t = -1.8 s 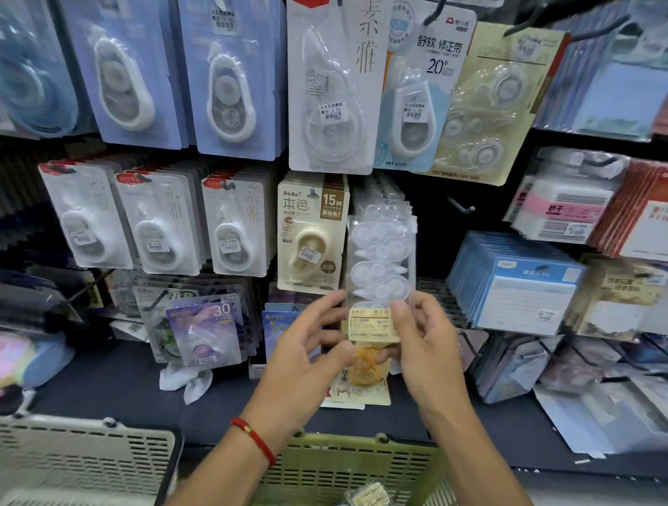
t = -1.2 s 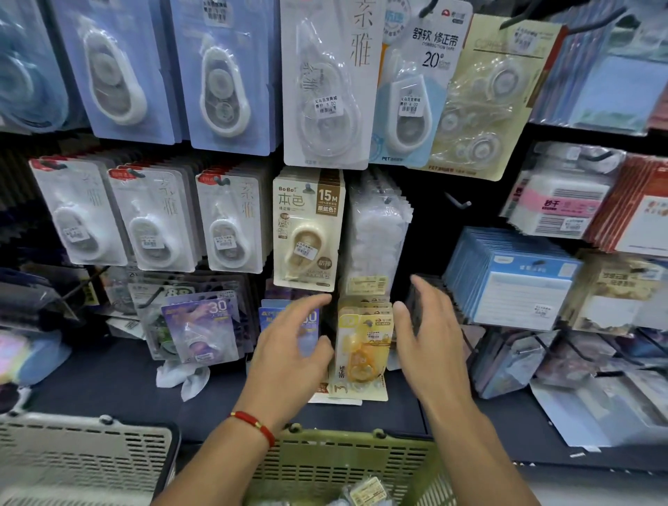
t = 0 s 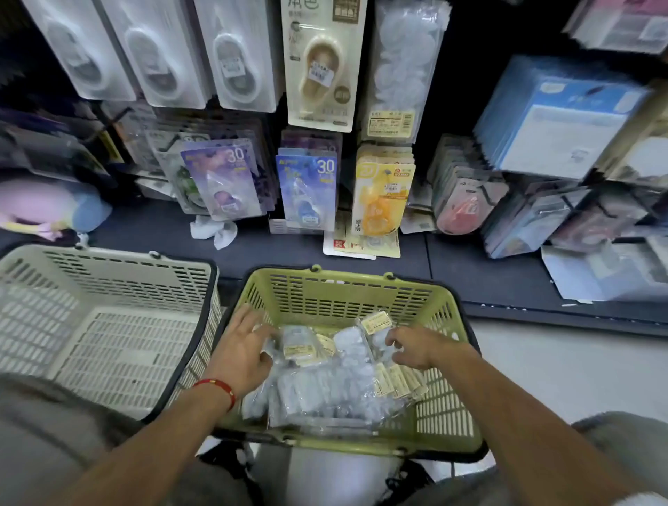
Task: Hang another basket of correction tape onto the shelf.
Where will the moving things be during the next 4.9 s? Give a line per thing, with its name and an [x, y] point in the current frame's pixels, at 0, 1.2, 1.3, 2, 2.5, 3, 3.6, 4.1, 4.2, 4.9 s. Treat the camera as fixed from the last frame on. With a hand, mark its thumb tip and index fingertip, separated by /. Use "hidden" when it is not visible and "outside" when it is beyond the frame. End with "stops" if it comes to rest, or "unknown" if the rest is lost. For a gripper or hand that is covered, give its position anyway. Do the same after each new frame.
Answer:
clear correction tape pack with yellow label: hidden hidden hidden [309, 346] [346, 355] [353, 218] [412, 56] [414, 57] [415, 57] [411, 34]
clear correction tape pack with yellow label: hidden [339, 336] [313, 337] [264, 343] [251, 357] [275, 247] [280, 84] [265, 59] [270, 69] [331, 50]
left hand: [259, 360]/[275, 338] [339, 336]/[336, 347] [316, 335]/[306, 332] [252, 356]/[248, 329] [250, 336]/[249, 328] [298, 215]/[294, 214] [291, 111]/[259, 89] [281, 109]/[247, 80] [279, 103]/[247, 82] [335, 116]/[305, 94]
right hand: [394, 353]/[389, 341] [364, 343]/[367, 325] [351, 341]/[348, 335] [303, 365]/[332, 349] [355, 365]/[358, 355] [353, 239]/[353, 218] [418, 86]/[413, 103] [421, 91]/[413, 89] [421, 93]/[414, 91] [349, 141]/[352, 141]

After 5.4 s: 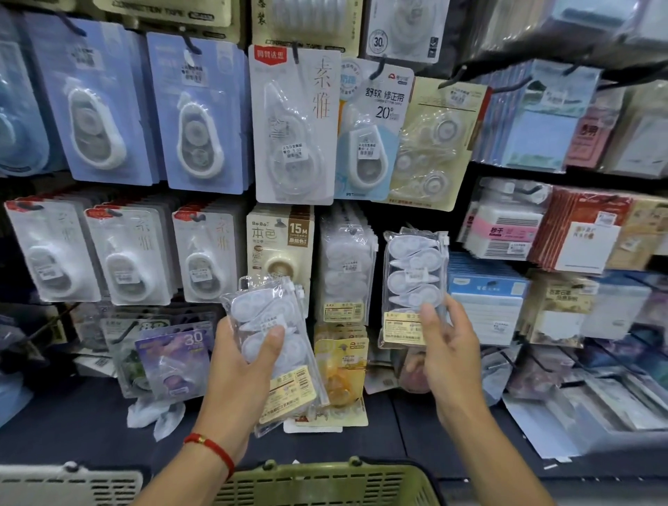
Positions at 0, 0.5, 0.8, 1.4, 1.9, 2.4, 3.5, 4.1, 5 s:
clear correction tape pack with yellow label: [413, 287] [425, 289] [417, 288] [392, 257] [392, 257] hidden hidden hidden hidden
clear correction tape pack with yellow label: [276, 349] [276, 350] [279, 350] [325, 343] [414, 295] [397, 271] [397, 271] [397, 271] hidden
clear correction tape pack with yellow label: hidden hidden hidden hidden [277, 360] [293, 362] [433, 299] [425, 303] [390, 248]
left hand: [280, 324]/[264, 304] [279, 324]/[262, 305] [284, 325]/[265, 304] [305, 337]/[285, 317] [275, 362]/[267, 321] [288, 349]/[285, 316] [310, 368]/[329, 332] [305, 339]/[311, 287] [286, 353]/[292, 292]
right hand: [428, 301]/[430, 282] [437, 302]/[433, 297] [422, 321]/[440, 312] [342, 352]/[340, 354] [430, 307]/[419, 320] [386, 333]/[382, 331] [441, 302]/[428, 317] [440, 302]/[430, 319] [398, 298]/[383, 263]

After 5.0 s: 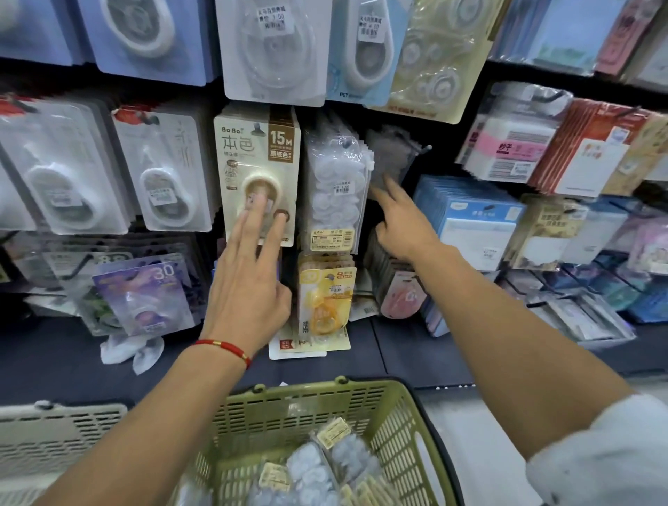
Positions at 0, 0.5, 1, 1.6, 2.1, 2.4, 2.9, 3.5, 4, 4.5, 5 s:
clear correction tape pack with yellow label: [391, 162] [378, 169] stops
clear correction tape pack with yellow label: hidden hidden hidden hidden hidden hidden hidden [321, 479] [393, 477] [368, 456] [407, 319]
clear correction tape pack with yellow label: hidden hidden hidden hidden [299, 481] [312, 495] [300, 498] outside [273, 474] hidden hidden
clear correction tape pack with yellow label: hidden hidden hidden [333, 431] outside [243, 495] hidden hidden hidden hidden hidden
left hand: [272, 283]/[276, 216] [279, 468]/[291, 430] outside [326, 443]/[322, 455] outside/[214, 491] outside/[237, 474] [301, 472]/[265, 463] [253, 500]/[199, 495] [278, 479]/[254, 459] [359, 437]/[339, 410] [363, 274]/[337, 259]
right hand: [389, 225]/[373, 187] [377, 437]/[374, 437] outside/[349, 479] [358, 439]/[355, 432] [323, 502]/[324, 469] [317, 461]/[313, 460] [304, 436]/[310, 449] [330, 498]/[329, 451] [376, 442]/[357, 442] [342, 376]/[341, 330] [377, 290]/[368, 274]

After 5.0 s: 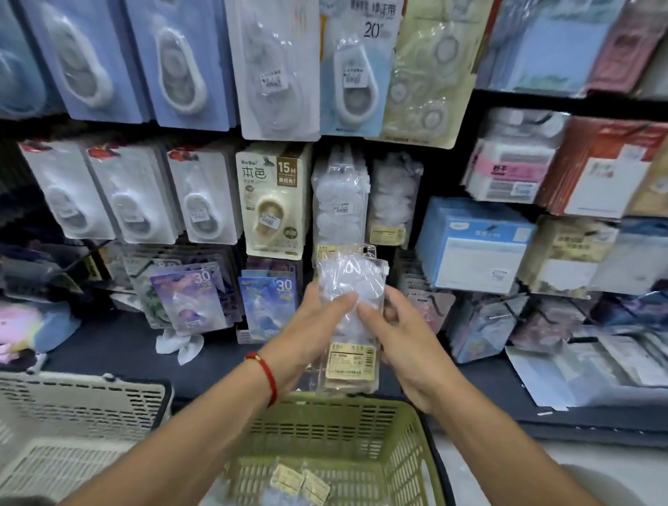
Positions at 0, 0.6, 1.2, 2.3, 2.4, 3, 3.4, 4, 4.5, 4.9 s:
clear correction tape pack with yellow label: [352, 318] [390, 220] [397, 213] [375, 190] [375, 190] [375, 190] hidden hidden hidden hidden
clear correction tape pack with yellow label: hidden [317, 294] [308, 288] [326, 286] [342, 277] [416, 232] [402, 214] stops
clear correction tape pack with yellow label: hidden hidden hidden hidden [298, 284] [305, 280] [307, 281] [352, 260] [411, 227] [412, 231]
left hand: [344, 284]/[328, 271] [315, 268]/[311, 253] [302, 256]/[302, 244] [312, 261]/[308, 249] [307, 273]/[313, 250] [300, 267]/[302, 243] [304, 268]/[304, 245] [314, 266]/[299, 249] [310, 277]/[297, 250] [306, 287]/[302, 255]
right hand: [361, 300]/[355, 286] [412, 228]/[412, 230] [417, 211]/[415, 220] [338, 285]/[338, 285] [354, 272]/[353, 278] [433, 229]/[426, 233] [420, 262]/[438, 246] [369, 262]/[366, 270] [433, 231]/[421, 247] [421, 255]/[426, 246]

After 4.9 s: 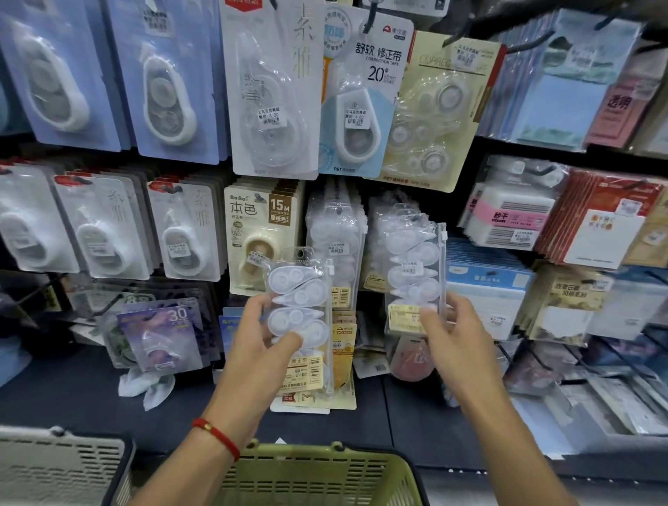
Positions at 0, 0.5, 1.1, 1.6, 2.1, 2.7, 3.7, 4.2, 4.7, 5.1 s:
clear correction tape pack with yellow label: [414, 280] [401, 257] [401, 257] hidden hidden hidden hidden hidden hidden hidden
clear correction tape pack with yellow label: [299, 323] [345, 326] [413, 283] [396, 250] [391, 215] [383, 217] stops
clear correction tape pack with yellow label: hidden hidden hidden hidden hidden hidden outside outside outside [328, 458]
left hand: [297, 337]/[293, 301] [331, 344]/[325, 305] [312, 342]/[321, 310] [284, 325]/[288, 269] [279, 327]/[281, 269] [193, 471]/[210, 436] outside outside outside/[285, 495] [301, 488]/[286, 436]
right hand: [421, 303]/[425, 291] [368, 328]/[365, 325] [440, 285]/[427, 293] [397, 306]/[392, 271] [385, 279]/[376, 224] [338, 423]/[337, 423] outside outside outside/[302, 490] [341, 420]/[334, 421]

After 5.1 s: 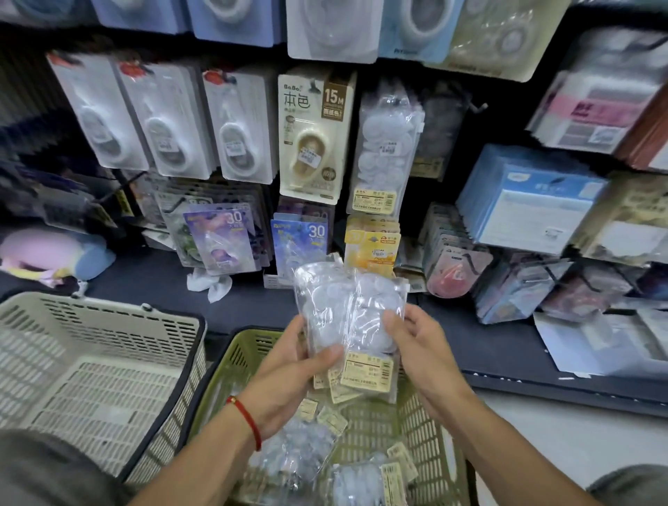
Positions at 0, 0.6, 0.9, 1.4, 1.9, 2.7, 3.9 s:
clear correction tape pack with yellow label: [373, 332] [474, 170] [476, 163] [469, 169] [440, 112] [440, 112] hidden
clear correction tape pack with yellow label: [324, 313] [351, 200] [349, 208] [347, 209] [349, 216] [469, 172] [463, 132]
clear correction tape pack with yellow label: hidden hidden hidden hidden hidden [333, 211] [415, 191]
left hand: [349, 352]/[334, 318] [343, 205]/[341, 182] [343, 213]/[340, 200] [341, 212]/[340, 199] [348, 221]/[342, 209] [332, 221]/[333, 203] [335, 226]/[333, 200]
right hand: [384, 309]/[377, 310] [491, 145]/[481, 148] [495, 138]/[488, 142] [488, 143]/[481, 150] [364, 229]/[361, 225] [487, 173]/[472, 189] [435, 201]/[425, 214]

